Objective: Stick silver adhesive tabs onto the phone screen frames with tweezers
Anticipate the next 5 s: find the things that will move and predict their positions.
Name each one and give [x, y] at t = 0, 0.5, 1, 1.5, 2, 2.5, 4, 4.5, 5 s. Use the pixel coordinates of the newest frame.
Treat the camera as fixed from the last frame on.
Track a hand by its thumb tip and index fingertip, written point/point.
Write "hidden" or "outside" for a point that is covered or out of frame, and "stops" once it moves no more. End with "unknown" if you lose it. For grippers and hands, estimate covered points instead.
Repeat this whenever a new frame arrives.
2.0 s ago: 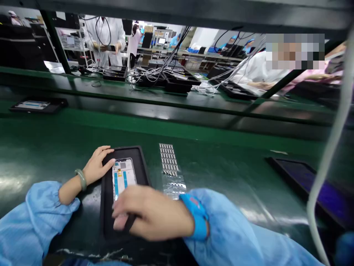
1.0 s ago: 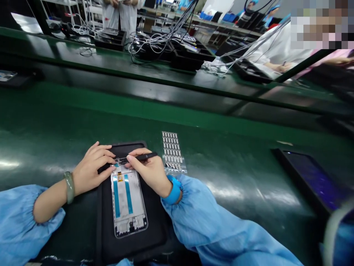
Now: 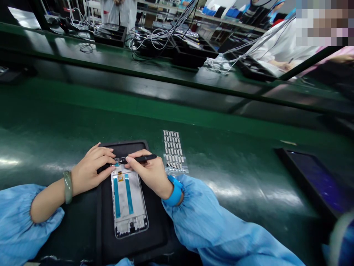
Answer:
black tweezers: [141, 158] [141, 158] [140, 159] [140, 159] [139, 159] [141, 150] [135, 158] [126, 162] [132, 154]
left hand: [112, 167]/[116, 164] [112, 167]/[117, 165] [112, 168]/[116, 164] [111, 168]/[117, 165] [116, 172]/[121, 165] [118, 173]/[121, 164] stops
right hand: [127, 159]/[129, 158] [128, 159]/[128, 158] [127, 159]/[128, 159] [128, 160]/[128, 159] [127, 159]/[127, 158] [128, 150]/[129, 147] [126, 158]/[123, 157] [122, 160]/[118, 160] [125, 156]/[123, 154]

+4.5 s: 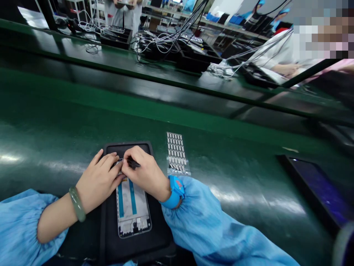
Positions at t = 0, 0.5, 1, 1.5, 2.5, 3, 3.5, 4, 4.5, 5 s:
black tweezers: [132, 163] [138, 155] [128, 161] [141, 152] [143, 153] [143, 157] [141, 162] [138, 172] [140, 164] [142, 161]
left hand: [122, 173]/[124, 164] [123, 174]/[124, 163] [121, 173]/[123, 165] [123, 174]/[125, 163] [123, 174]/[125, 163] [120, 163]/[122, 159] [120, 160]/[122, 158] stops
right hand: [127, 161]/[124, 161] [131, 156]/[128, 155] [125, 159]/[122, 160] [131, 153]/[133, 153] [133, 154]/[133, 153] [133, 157]/[131, 155] [131, 162]/[128, 161] [130, 169]/[124, 170] [131, 163]/[128, 163] [132, 159]/[131, 159]

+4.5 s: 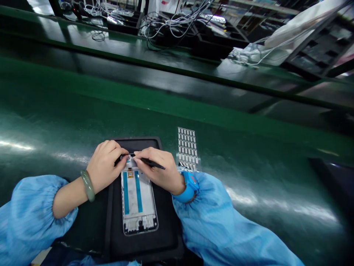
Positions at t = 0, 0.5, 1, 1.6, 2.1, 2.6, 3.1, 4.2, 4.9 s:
black tray with phone screen frame: [141, 198] [141, 198] [141, 198] [141, 198] [141, 198] [141, 198] [141, 198] [157, 202] [180, 71]
black tweezers: [148, 162] [150, 159] [159, 147] [148, 150] [147, 152] [146, 151] [145, 153] [251, 158] [236, 161]
left hand: [126, 155]/[127, 155] [126, 153]/[125, 156] [129, 156]/[127, 154] [132, 167]/[128, 153] [133, 166]/[127, 154] [132, 166]/[127, 154] [131, 165]/[127, 153] [173, 185]/[170, 171] [145, 121]/[138, 114]
right hand: [138, 160]/[135, 160] [139, 156]/[138, 156] [144, 147]/[144, 144] [138, 151]/[137, 149] [138, 153]/[136, 151] [136, 151]/[136, 151] [136, 157]/[135, 154] [235, 148]/[232, 148] [224, 155]/[221, 156]

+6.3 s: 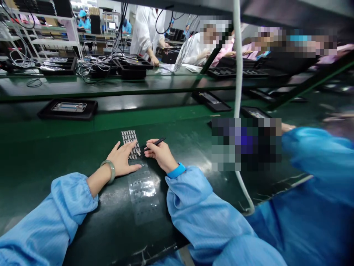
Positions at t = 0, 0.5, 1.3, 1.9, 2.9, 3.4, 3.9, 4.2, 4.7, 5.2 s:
black tweezers: [154, 144] [164, 139] [159, 141] [142, 155] [138, 158] stops
silver adhesive tab: [139, 153] [149, 140] [143, 148] [123, 166] [121, 170] stops
left hand: [140, 166]/[137, 142] [134, 172]/[132, 144] [150, 167]/[145, 142] [112, 175]/[112, 153] [111, 173]/[111, 153] unknown
right hand: [147, 144]/[148, 142] [160, 134]/[160, 134] [153, 139]/[154, 138] [135, 155]/[134, 153] [130, 158]/[131, 159] stops

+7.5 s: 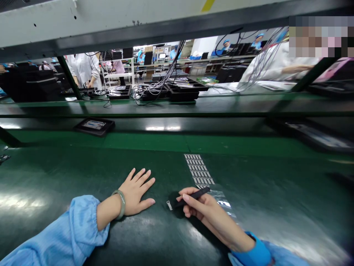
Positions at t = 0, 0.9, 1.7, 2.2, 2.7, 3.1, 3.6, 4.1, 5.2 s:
black tweezers: [191, 197] [191, 197] [190, 196] [191, 197] [190, 197] [188, 201] [188, 201] [191, 205] [189, 205]
silver adhesive tab: [169, 205] [169, 205] [169, 205] [169, 205] [169, 206] [169, 207] [170, 209] [172, 214] [171, 214]
right hand: [182, 195]/[181, 193] [183, 195]/[181, 193] [182, 195]/[181, 194] [182, 195]/[181, 193] [182, 195]/[180, 193] [185, 199]/[181, 196] [185, 200]/[180, 194] [187, 206]/[179, 197] [187, 206]/[178, 197]

